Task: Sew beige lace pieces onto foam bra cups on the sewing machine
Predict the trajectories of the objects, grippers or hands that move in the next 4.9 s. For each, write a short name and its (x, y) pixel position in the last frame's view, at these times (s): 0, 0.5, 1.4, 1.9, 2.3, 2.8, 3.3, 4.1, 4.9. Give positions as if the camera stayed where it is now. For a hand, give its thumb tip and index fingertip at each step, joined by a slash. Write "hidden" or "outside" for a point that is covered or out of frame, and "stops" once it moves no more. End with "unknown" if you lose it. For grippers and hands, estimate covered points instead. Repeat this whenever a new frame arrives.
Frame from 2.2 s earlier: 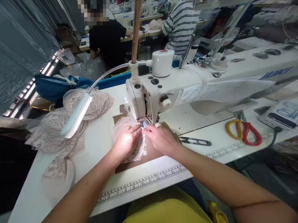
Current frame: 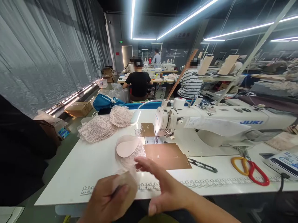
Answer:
beige lace-covered foam bra cup: (130, 152) (130, 152) (105, 162) (98, 166) stops
beige lace-covered foam bra cup: hidden (160, 184) (160, 175) (160, 171) (168, 184) (163, 179) (165, 169) (162, 179) (166, 177)
right hand: (149, 212)/(140, 158) (162, 182)/(154, 173) unknown

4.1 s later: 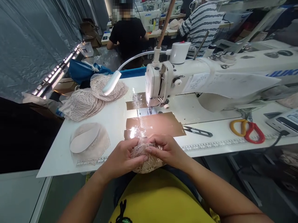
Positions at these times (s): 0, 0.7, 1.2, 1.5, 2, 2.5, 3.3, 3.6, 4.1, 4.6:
beige lace-covered foam bra cup: (146, 156) (150, 155) (154, 154) (149, 147) (139, 121) (138, 119) (138, 115) (136, 115) (137, 117) (145, 136)
left hand: (146, 156)/(144, 154) (147, 146)/(143, 152) (151, 144)/(150, 151) (138, 130)/(136, 135) (149, 121)/(148, 125) (153, 117)/(152, 121) (149, 115)/(151, 113) (144, 115)/(148, 110) (141, 120)/(147, 118) (143, 136)/(152, 136)
right hand: (147, 148)/(147, 150) (146, 141)/(148, 139) (152, 140)/(155, 143) (157, 131)/(156, 130) (163, 118)/(159, 123) (158, 122)/(154, 123) (160, 121)/(151, 118) (159, 120)/(151, 118) stops

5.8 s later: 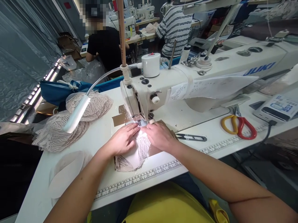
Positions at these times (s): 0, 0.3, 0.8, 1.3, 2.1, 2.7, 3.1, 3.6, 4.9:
beige lace-covered foam bra cup: (133, 149) (133, 147) (130, 148) (129, 148) (125, 146) (124, 146) (123, 136) (122, 132) (129, 145)
left hand: (133, 140)/(140, 128) (134, 146)/(142, 138) (136, 144)/(137, 146) (142, 149)/(145, 144) (133, 148)/(142, 144) (135, 142)/(142, 136) (132, 134)/(140, 128) (134, 135)/(141, 130) (134, 135)/(132, 137)
right hand: (148, 132)/(143, 132) (150, 132)/(145, 133) (153, 146)/(146, 145) (153, 154)/(145, 153) (153, 144)/(148, 145) (153, 144)/(149, 145) (147, 136)/(146, 138) (149, 133)/(144, 134) (149, 128)/(144, 130)

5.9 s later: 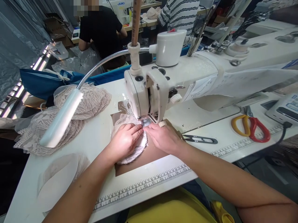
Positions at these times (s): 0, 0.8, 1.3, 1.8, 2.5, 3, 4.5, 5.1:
beige lace-covered foam bra cup: (129, 140) (127, 133) (124, 130) (124, 130) (124, 130) (123, 131) (119, 130) (112, 128)
left hand: (138, 136)/(145, 130) (140, 134)/(143, 127) (141, 140)/(144, 133) (141, 141)/(145, 134) (141, 139)/(144, 131) (140, 138)/(142, 130) (140, 132)/(141, 126) (128, 124)/(129, 118)

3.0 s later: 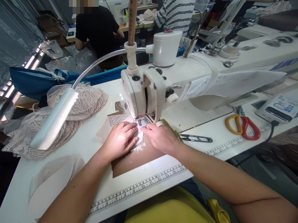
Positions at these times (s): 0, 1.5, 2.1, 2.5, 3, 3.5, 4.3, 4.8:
beige lace-covered foam bra cup: (55, 185) (55, 185) (55, 185) (55, 185) (68, 207) (138, 162) (144, 160) (136, 154)
beige lace-covered foam bra cup: (120, 131) (116, 130) (109, 128) (110, 128) (103, 129) stops
left hand: (138, 138)/(139, 131) (137, 132)/(139, 126) (126, 124)/(126, 118) (114, 131)/(108, 118) (56, 201)/(59, 200) (134, 140)/(136, 132) (142, 142)/(143, 136) (139, 137)/(140, 126)
right hand: (151, 132)/(143, 131) (150, 133)/(142, 130) (148, 131)/(140, 130) (148, 132)/(140, 131) (147, 133)/(140, 131) (145, 147)/(154, 151) (146, 136)/(144, 135) (147, 132)/(146, 132)

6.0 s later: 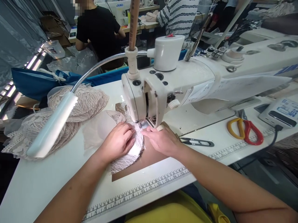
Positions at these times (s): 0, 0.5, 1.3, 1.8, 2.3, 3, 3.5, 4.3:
beige lace-covered foam bra cup: (128, 147) (127, 148) (127, 148) (128, 148) (127, 146) (126, 140) (125, 137) (124, 133)
left hand: (135, 138)/(138, 134) (136, 141)/(144, 137) (134, 140)/(142, 135) (133, 140)/(142, 134) (136, 138)/(142, 132) (136, 138)/(141, 130) (135, 142)/(143, 135) (137, 146)/(141, 135)

